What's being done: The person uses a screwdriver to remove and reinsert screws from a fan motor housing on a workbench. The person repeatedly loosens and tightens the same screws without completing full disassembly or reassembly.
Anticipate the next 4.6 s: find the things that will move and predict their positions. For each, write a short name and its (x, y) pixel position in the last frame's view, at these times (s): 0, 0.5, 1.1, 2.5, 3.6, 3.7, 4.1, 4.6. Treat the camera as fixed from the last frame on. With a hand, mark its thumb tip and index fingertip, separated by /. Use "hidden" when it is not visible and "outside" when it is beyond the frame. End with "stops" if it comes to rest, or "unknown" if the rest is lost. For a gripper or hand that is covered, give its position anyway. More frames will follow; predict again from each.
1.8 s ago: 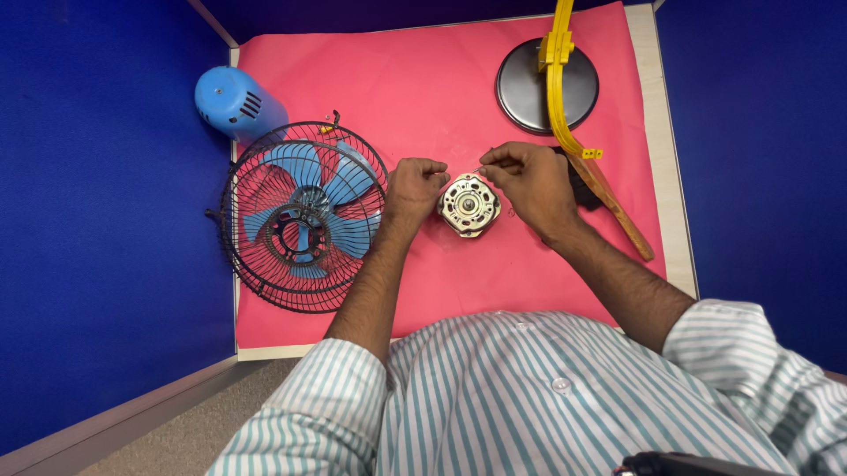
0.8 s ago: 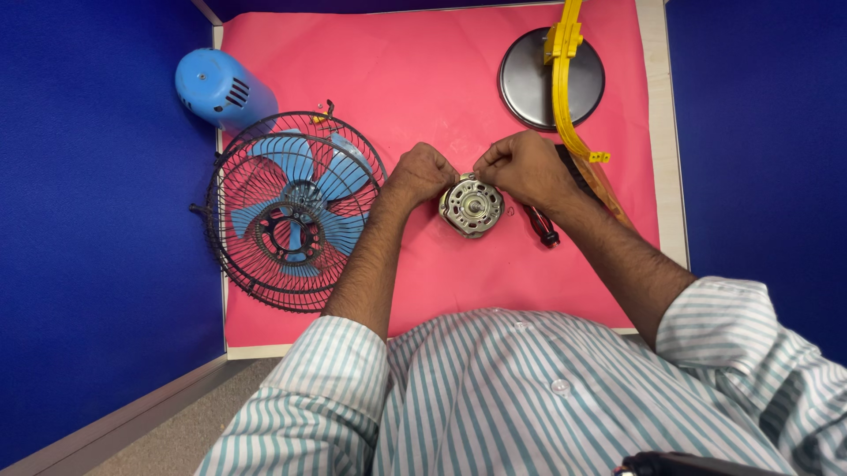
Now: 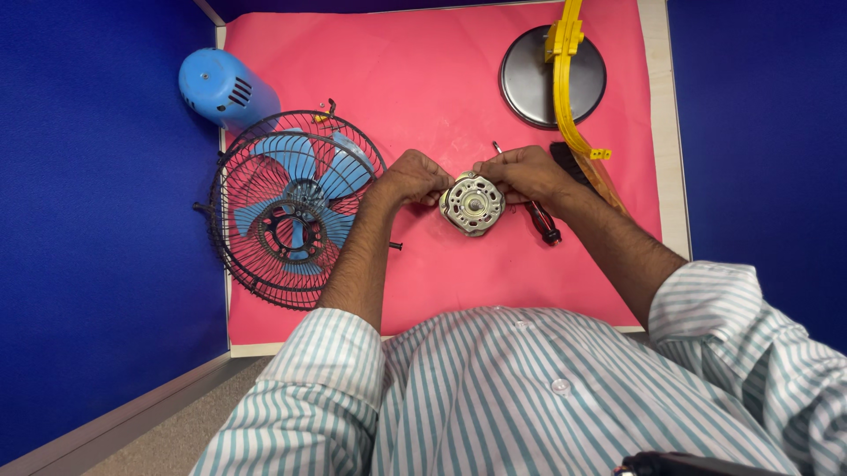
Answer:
round metal fan motor: (472, 204) (475, 212) (475, 209) (468, 176) (470, 178) stops
left hand: (448, 181)/(449, 188) (444, 196)/(452, 198) (454, 188)/(460, 183) (455, 189)/(451, 184) (442, 161)/(441, 157) (452, 164)/(454, 160) (467, 175)/(470, 168) (468, 179)/(472, 171)
right hand: (481, 167)/(481, 180) (475, 181)/(485, 189) (478, 178)/(484, 183) (475, 180)/(466, 171) (476, 183)/(487, 167) (476, 177)/(489, 167) stops

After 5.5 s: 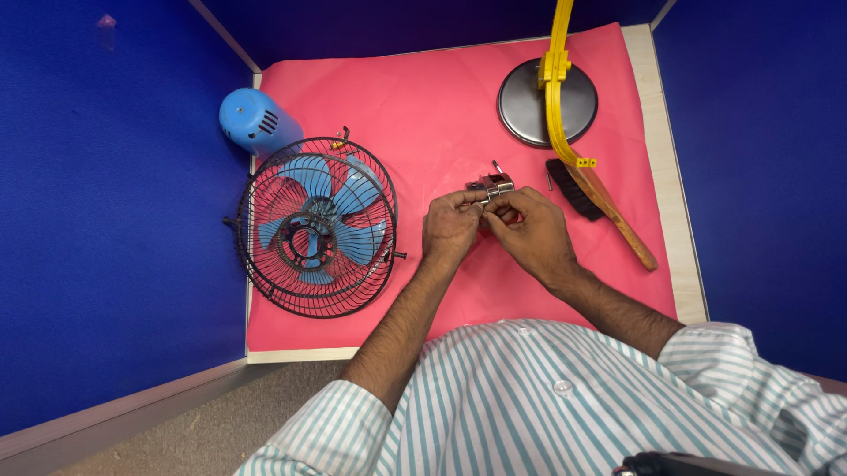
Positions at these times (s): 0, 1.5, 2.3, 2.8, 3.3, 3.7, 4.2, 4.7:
left hand: (480, 204)/(484, 196) (487, 200)/(483, 202) (502, 197)/(488, 196) stops
right hand: (491, 219)/(493, 210) (512, 194)/(515, 193) (512, 197)/(517, 192) (512, 199)/(517, 193) (510, 199)/(516, 189) (508, 201)/(510, 184) (509, 201)/(509, 186) (508, 210)/(505, 185)

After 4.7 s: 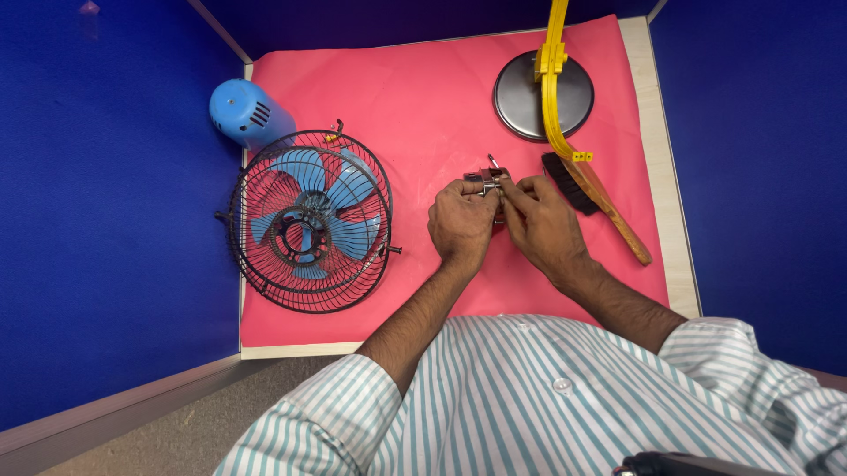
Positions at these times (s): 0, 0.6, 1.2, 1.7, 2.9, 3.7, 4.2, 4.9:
left hand: (498, 193)/(484, 193) (496, 196)/(483, 193) (498, 194)/(484, 192) (498, 193)/(483, 192) (500, 195)/(485, 192) (498, 194)/(483, 192) (497, 194)/(482, 191) (465, 190)/(463, 194)
right hand: (506, 206)/(503, 181) (510, 208)/(514, 181) (509, 207)/(508, 183) (508, 207)/(506, 181) (509, 208)/(509, 181) (510, 209)/(513, 179) (499, 214)/(517, 165) (499, 210)/(510, 158)

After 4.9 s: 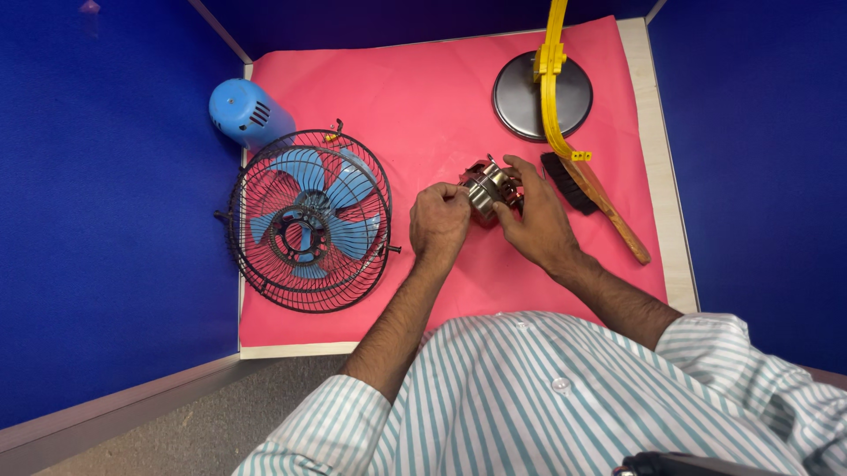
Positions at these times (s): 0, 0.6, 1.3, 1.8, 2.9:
round metal fan motor: (490, 192) (487, 196) (480, 191) (481, 190) (465, 195)
left hand: (463, 189)/(461, 193) (468, 211)/(460, 190) (465, 207)/(452, 188) (472, 210)/(458, 182) (448, 205)/(445, 187)
right hand: (498, 209)/(508, 157) (510, 196)/(511, 165) (501, 194)/(501, 161) (495, 192)/(501, 162) (531, 199)/(541, 172)

